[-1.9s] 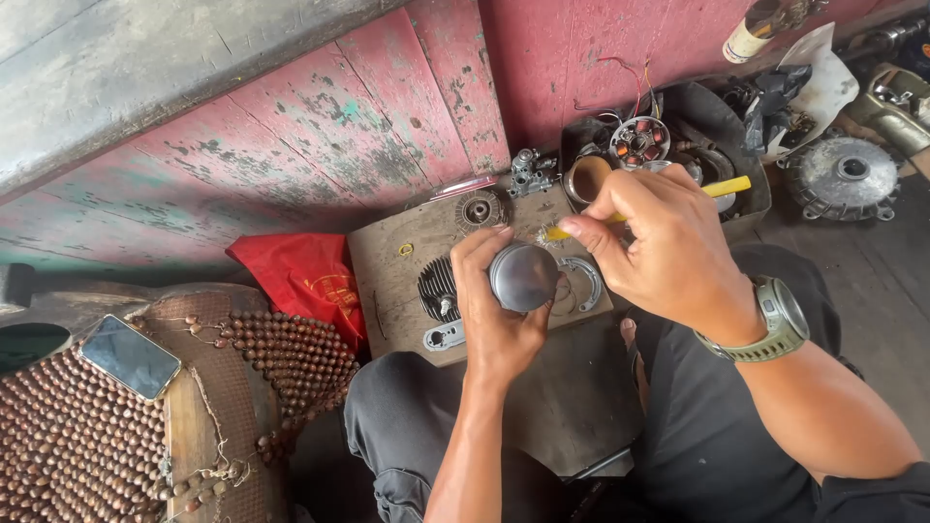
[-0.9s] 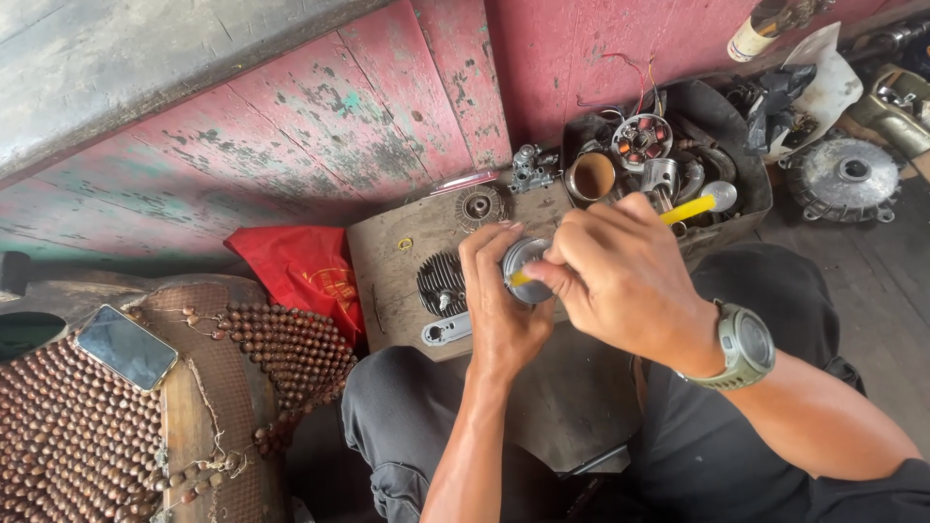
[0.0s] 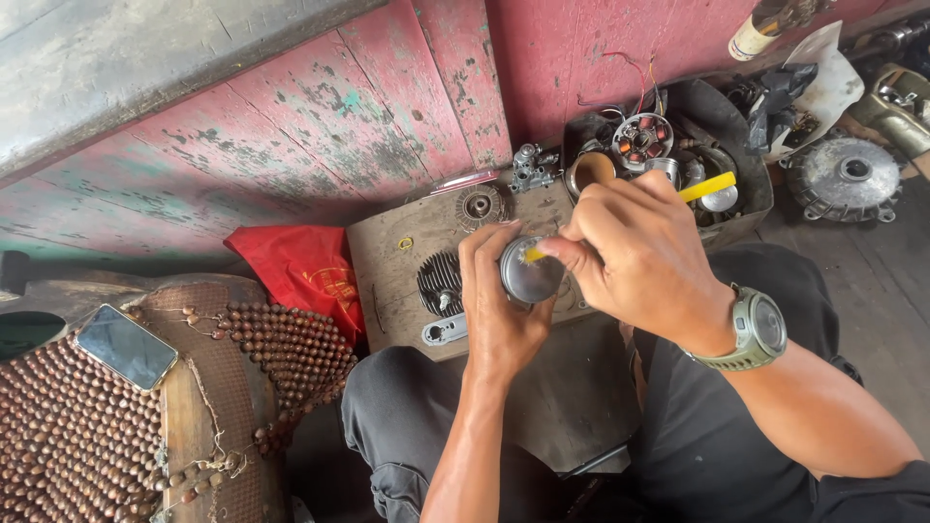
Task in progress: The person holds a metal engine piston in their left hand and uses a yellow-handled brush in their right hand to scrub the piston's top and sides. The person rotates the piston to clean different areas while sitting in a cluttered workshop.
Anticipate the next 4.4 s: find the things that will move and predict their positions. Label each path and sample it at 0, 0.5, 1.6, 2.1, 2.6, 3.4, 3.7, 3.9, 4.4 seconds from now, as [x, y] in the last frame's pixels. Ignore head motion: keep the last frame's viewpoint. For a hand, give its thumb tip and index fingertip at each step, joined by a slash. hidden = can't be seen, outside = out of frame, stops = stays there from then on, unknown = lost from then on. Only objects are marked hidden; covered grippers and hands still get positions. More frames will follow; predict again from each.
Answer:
silver metal engine piston: [529, 270] [528, 266] [532, 268] [532, 265] [525, 260] [524, 262] [528, 262] [522, 262] [492, 257]
yellow-handled brush: [628, 218] [615, 238] [623, 219] [623, 223] [615, 230] [616, 232] [621, 231] [628, 224] [614, 229]
left hand: [550, 275]/[515, 226] [550, 278]/[512, 227] [565, 275]/[521, 229] [562, 275]/[526, 230] [557, 275]/[514, 227] [563, 275]/[515, 227] [560, 272]/[523, 229] [568, 280]/[508, 224] [540, 266]/[474, 221]
right hand: [541, 242]/[588, 244] [534, 272]/[584, 273] [533, 253]/[583, 252] [533, 257]/[580, 255] [531, 263]/[580, 268] [533, 265]/[585, 270] [533, 268]/[584, 270] [557, 259]/[596, 257] [567, 249]/[573, 240]

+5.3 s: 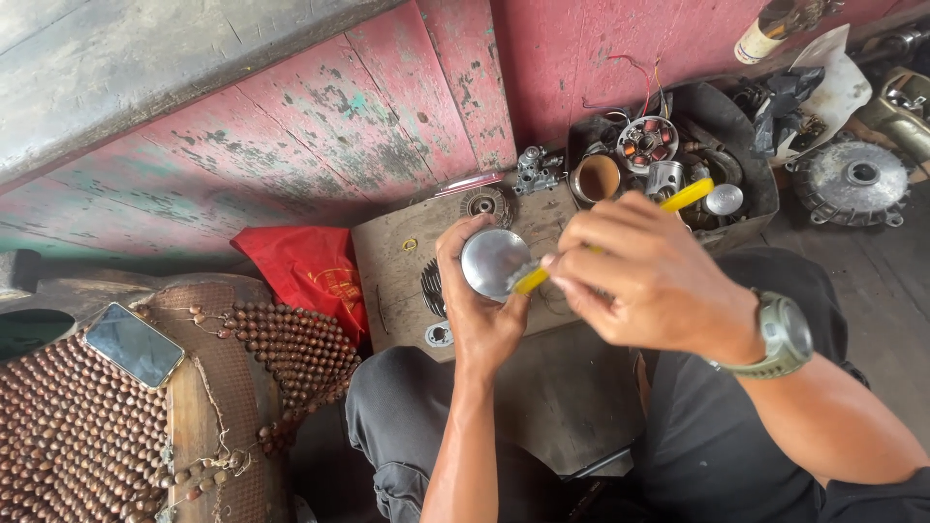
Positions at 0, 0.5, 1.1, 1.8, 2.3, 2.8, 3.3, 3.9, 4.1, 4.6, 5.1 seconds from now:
silver metal engine piston: [496, 264] [498, 264] [501, 265] [496, 264] [500, 264] [515, 267] [523, 263] [523, 261] [531, 265] [524, 264] [520, 261]
yellow-handled brush: [612, 237] [604, 250] [596, 260] [606, 251] [594, 261] [615, 234] [620, 237] [613, 247] [623, 238] [613, 248] [609, 247]
left hand: [536, 272]/[485, 224] [530, 268]/[482, 226] [522, 273]/[479, 225] [514, 271]/[474, 226] [517, 275]/[480, 226] [536, 269]/[495, 225] [538, 272]/[506, 224] [532, 276]/[508, 223] [546, 273]/[517, 224] [541, 270]/[509, 223] [533, 272]/[506, 224]
right hand: [551, 269]/[571, 276] [546, 282]/[564, 291] [537, 286]/[561, 298] [543, 278]/[570, 289] [538, 285]/[562, 300] [549, 248]/[568, 261] [550, 251]/[583, 271] [548, 265]/[576, 282] [556, 258]/[588, 276] [555, 274]/[576, 284] [544, 266]/[576, 285]

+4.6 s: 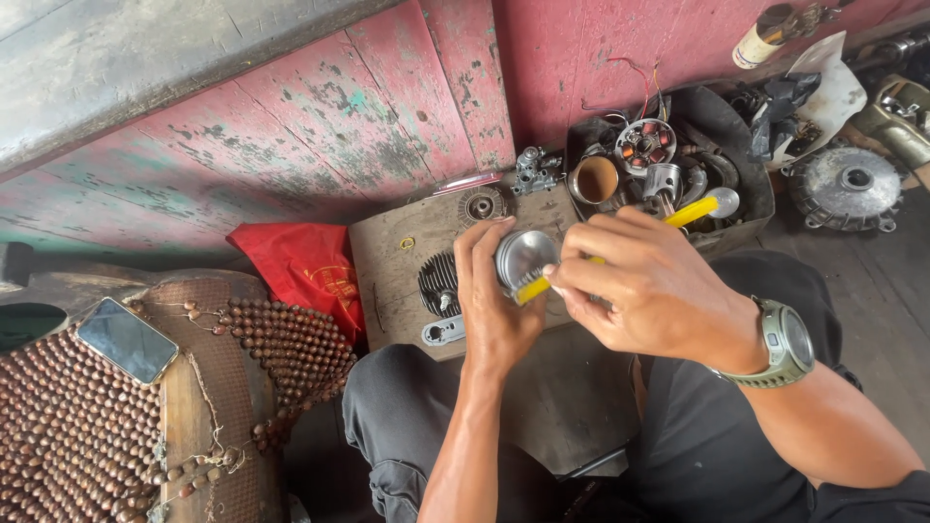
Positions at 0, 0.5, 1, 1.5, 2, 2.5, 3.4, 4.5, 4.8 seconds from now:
yellow-handled brush: [615, 248] [611, 247] [619, 236] [623, 233] [623, 234] [650, 206] [628, 212] [617, 226] [597, 242]
left hand: [541, 269]/[511, 222] [534, 271]/[507, 223] [546, 270]/[514, 224] [546, 273]/[521, 226] [545, 275]/[523, 226] [555, 279]/[532, 230] [485, 262]/[509, 229] [460, 246]/[504, 223] [467, 242]/[499, 234]
right hand: [557, 274]/[577, 284] [546, 266]/[577, 285] [550, 249]/[575, 266] [557, 241]/[577, 258] [559, 245]/[576, 261] [588, 217]/[593, 219] [585, 222]/[585, 217] [560, 259]/[570, 256] [544, 282]/[552, 282]

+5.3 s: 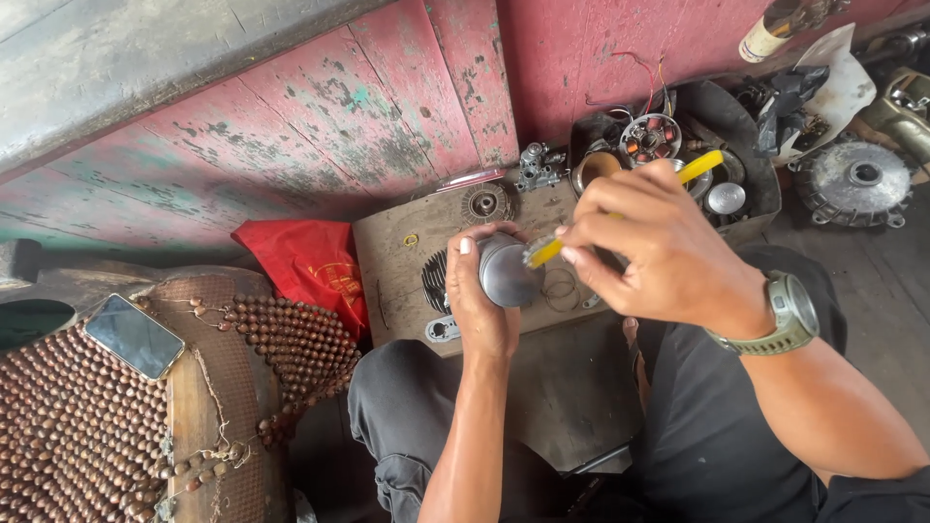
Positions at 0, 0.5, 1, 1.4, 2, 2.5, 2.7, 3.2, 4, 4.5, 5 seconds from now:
yellow-handled brush: [623, 209] [615, 225] [615, 228] [619, 220] [600, 244] [620, 221] [599, 246] [616, 231] [621, 226] [620, 223] [603, 245]
right hand: [564, 245]/[583, 252] [551, 260]/[567, 264] [549, 266]/[570, 272] [555, 254]/[566, 254] [541, 273]/[552, 281] [554, 254]/[565, 256] [536, 277]/[551, 282] [548, 259]/[561, 264] [551, 252]/[567, 258] [559, 244]/[569, 253] [542, 270]/[552, 276]

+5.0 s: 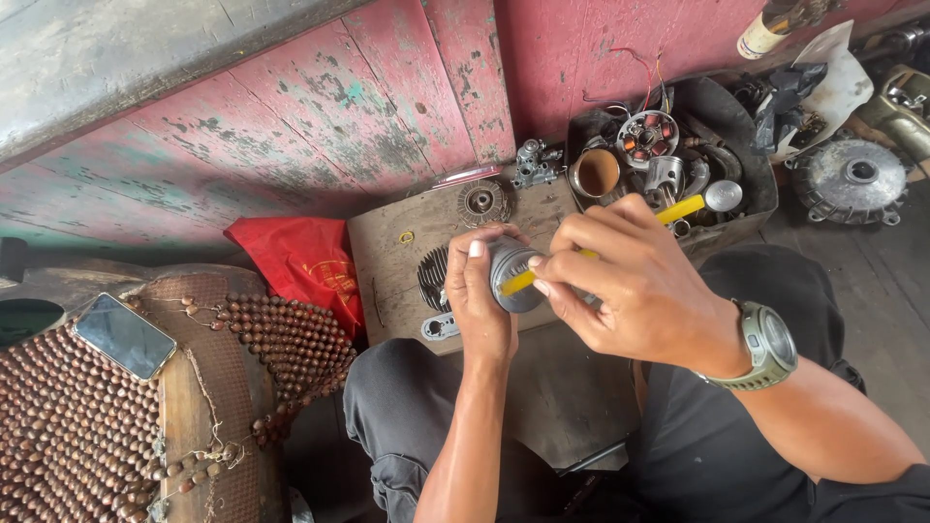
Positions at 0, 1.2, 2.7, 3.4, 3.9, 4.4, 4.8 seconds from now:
silver metal engine piston: [514, 275] [515, 276] [520, 276] [530, 305] [517, 311] [509, 302] [503, 290]
yellow-handled brush: [602, 245] [621, 222] [617, 223] [626, 251] [599, 274] [590, 273] [582, 248]
left hand: [478, 245]/[501, 240] [475, 245]/[497, 238] [477, 244]/[501, 237] [481, 274]/[506, 265] [472, 281]/[496, 274] [466, 273]/[487, 265] [456, 261]/[482, 255]
right hand: [540, 271]/[550, 277] [559, 246]/[570, 252] [561, 248]/[560, 244] [569, 277]/[566, 275] [543, 306]/[545, 303] [531, 303]/[536, 299] [524, 278]/[530, 277]

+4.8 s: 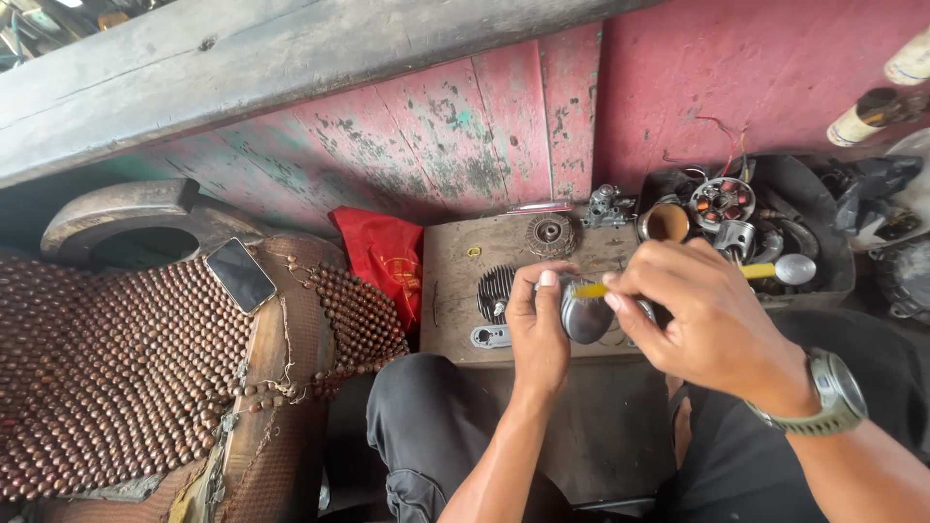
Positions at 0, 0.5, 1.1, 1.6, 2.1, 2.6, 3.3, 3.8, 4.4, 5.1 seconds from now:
silver metal engine piston: [584, 309] [552, 266] [584, 258] [585, 270] [586, 261] [605, 263] [603, 269] stops
yellow-handled brush: [673, 282] [632, 224] [667, 217] [656, 230] [657, 245] [692, 225] [693, 225] [683, 241] [695, 224] [694, 226]
left hand: [548, 275]/[570, 275] [537, 292]/[542, 232] [603, 295]/[571, 224] [604, 311]/[592, 232] [608, 305]/[596, 224] [622, 306]/[612, 227] [621, 312]/[609, 230] [613, 312]/[604, 231] stops
right hand: [613, 298]/[618, 299] [583, 237]/[582, 235] [622, 241]/[615, 231] [608, 254]/[604, 252] [609, 273]/[606, 268] [639, 248]/[635, 238] [636, 245]/[636, 242] [627, 266]/[630, 268] [634, 244]/[629, 236] [632, 248]/[630, 245]

